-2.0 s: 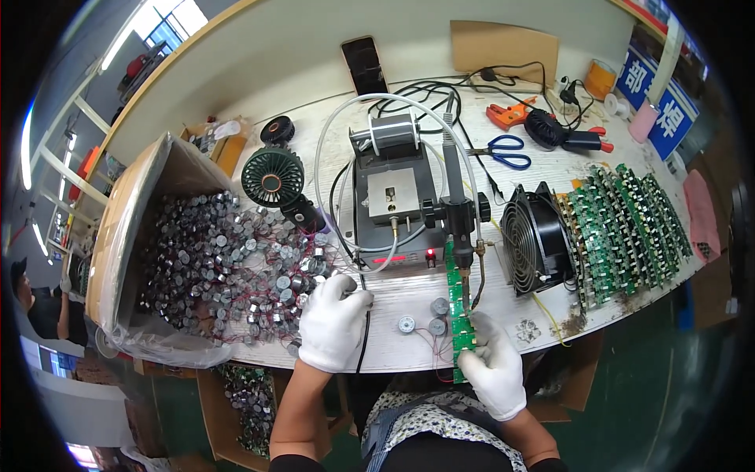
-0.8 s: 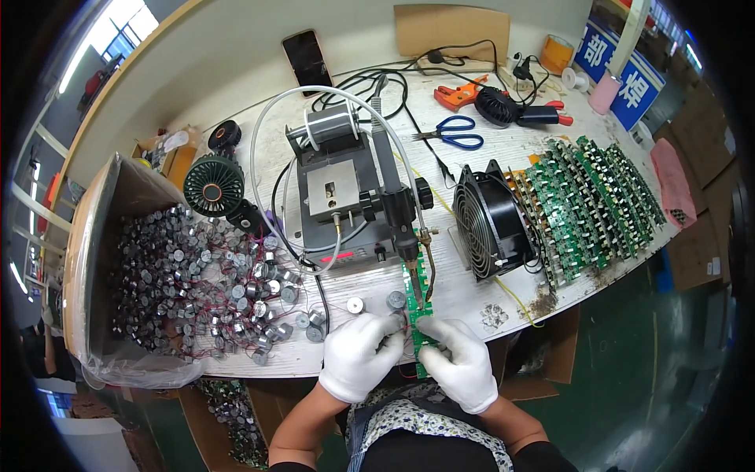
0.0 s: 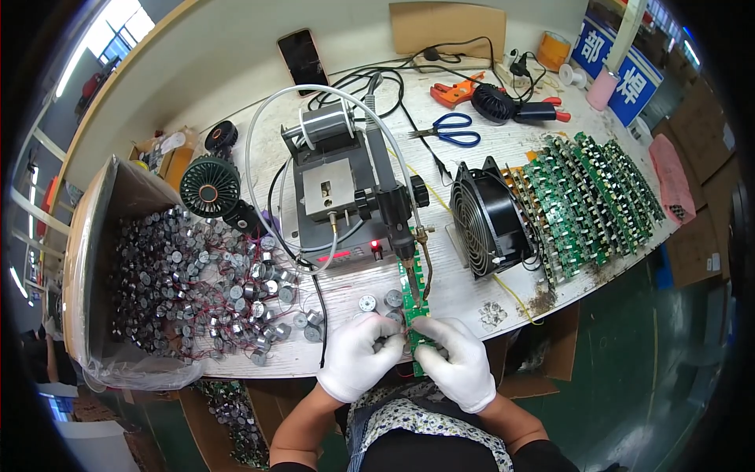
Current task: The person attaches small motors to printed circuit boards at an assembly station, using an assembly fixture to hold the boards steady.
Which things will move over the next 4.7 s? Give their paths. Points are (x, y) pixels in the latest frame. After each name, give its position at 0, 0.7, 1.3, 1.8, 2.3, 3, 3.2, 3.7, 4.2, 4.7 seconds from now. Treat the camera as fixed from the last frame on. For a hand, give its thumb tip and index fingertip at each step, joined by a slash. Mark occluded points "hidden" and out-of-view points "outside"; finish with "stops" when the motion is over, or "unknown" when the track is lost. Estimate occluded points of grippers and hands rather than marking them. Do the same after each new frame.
green circuit board strip: (416, 309) (416, 310) (422, 311) (426, 295) (430, 280) (427, 280) (426, 282) (425, 288) (429, 283) (425, 292)
left hand: (400, 340)/(398, 334) (392, 334)/(389, 331) (402, 333)/(399, 329) (404, 323)/(403, 324) (407, 310)/(404, 308) (408, 309)/(400, 307) (406, 310)/(398, 307) (402, 315)/(398, 313) stops
right hand: (424, 349)/(421, 322) (423, 349)/(418, 325) (424, 355)/(428, 314) (422, 352)/(432, 306) (423, 338)/(442, 289) (418, 340)/(439, 293) stops

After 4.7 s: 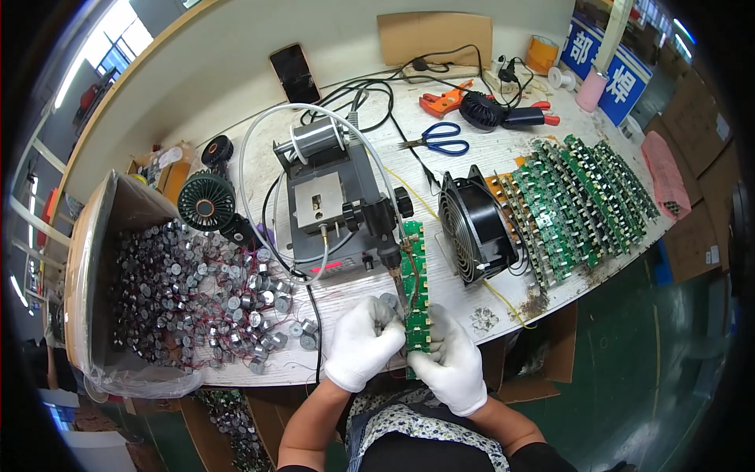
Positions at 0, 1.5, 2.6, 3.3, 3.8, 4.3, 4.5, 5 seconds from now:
green circuit board strip: (416, 300) (406, 321) (409, 326) (425, 318) (419, 320) (415, 323) (413, 324) (418, 319)
small silver motor with wires: (309, 327) (305, 321) (344, 332) (348, 337) (348, 337) hidden hidden hidden
left hand: (397, 323)/(389, 324) (308, 336)/(299, 321) (358, 347)/(362, 337) (393, 352)/(390, 345) (393, 349)/(386, 342) (399, 349)/(393, 345) (398, 348)/(393, 345) (404, 354)/(398, 352)
right hand: (416, 355)/(428, 305) (411, 366)/(407, 352) (412, 363)/(409, 355) (424, 361)/(425, 339) (417, 361)/(418, 339) (415, 368)/(414, 349) (415, 370)/(414, 352) (418, 365)/(416, 342)

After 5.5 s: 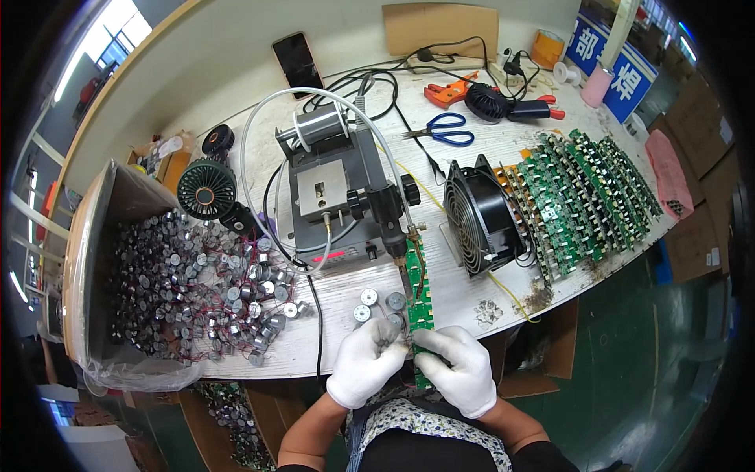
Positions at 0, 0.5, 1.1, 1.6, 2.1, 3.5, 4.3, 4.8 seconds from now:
green circuit board strip: (421, 312) (414, 317) (422, 313) (423, 300) (422, 296) (424, 302) (421, 309) (422, 310)
left hand: (401, 344)/(398, 343) (398, 337)/(392, 334) (399, 324)/(398, 326) (401, 312)/(398, 311) (401, 314)/(395, 309) (406, 316)/(398, 313) stops

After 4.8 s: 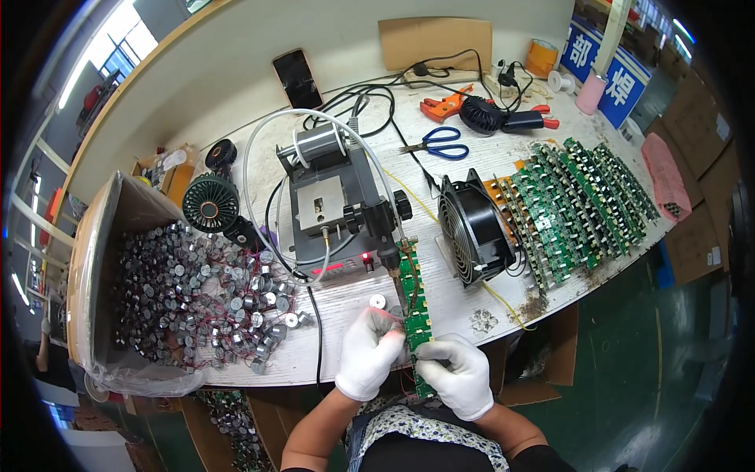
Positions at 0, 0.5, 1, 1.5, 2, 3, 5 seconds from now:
green circuit board strip: (418, 320) (418, 327) (405, 327) (405, 331) (417, 326) (430, 319) (418, 337)
small silver motor with wires: hidden hidden (329, 328) (394, 382) hidden hidden hidden
left hand: (399, 330)/(396, 326) (338, 320)/(334, 317) (333, 328)/(327, 308) (400, 378)/(394, 357) (375, 369)/(383, 356) (399, 357)/(395, 350) (397, 341)/(395, 336)
right hand: (419, 365)/(419, 354) (421, 361)/(420, 346) (412, 366)/(409, 351) (407, 376)/(408, 355) (417, 371)/(417, 366) (425, 361)/(428, 340) (419, 383)/(435, 331)

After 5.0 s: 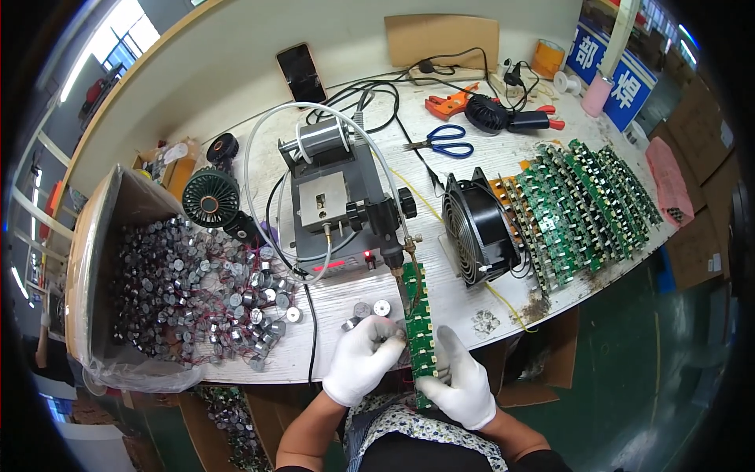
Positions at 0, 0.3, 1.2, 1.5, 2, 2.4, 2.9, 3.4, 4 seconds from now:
left hand: (399, 340)/(397, 334) (404, 341)/(402, 335) (400, 333)/(396, 331) (400, 331)/(396, 330) (399, 328)/(393, 327) (399, 326)/(393, 324) stops
right hand: (420, 382)/(437, 330) (424, 363)/(439, 320) (421, 354)/(435, 304) (419, 354)/(433, 303) (417, 348)/(432, 300) (417, 348)/(432, 298) (418, 345)/(433, 296) stops

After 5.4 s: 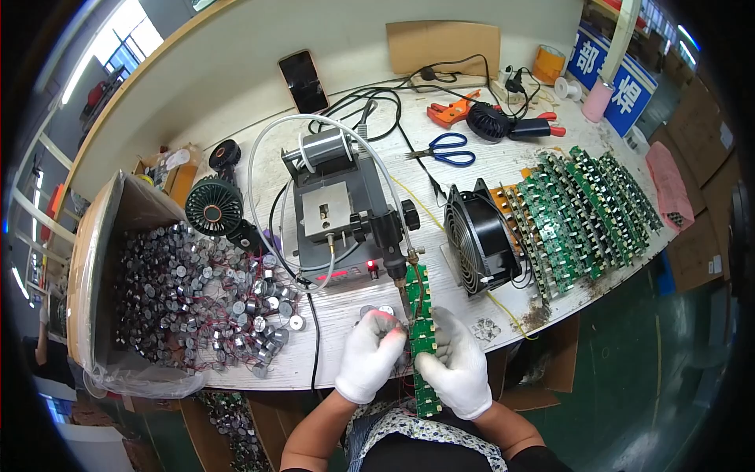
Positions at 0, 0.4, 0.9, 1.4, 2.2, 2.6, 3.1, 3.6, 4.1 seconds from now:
left hand: (402, 330)/(397, 329) (405, 334)/(396, 330) (404, 331)/(396, 329) (404, 333)/(396, 331) (401, 334)/(398, 332) (399, 334)/(399, 332) (401, 334)/(400, 334) (370, 341)/(368, 337) (306, 327)/(296, 313)

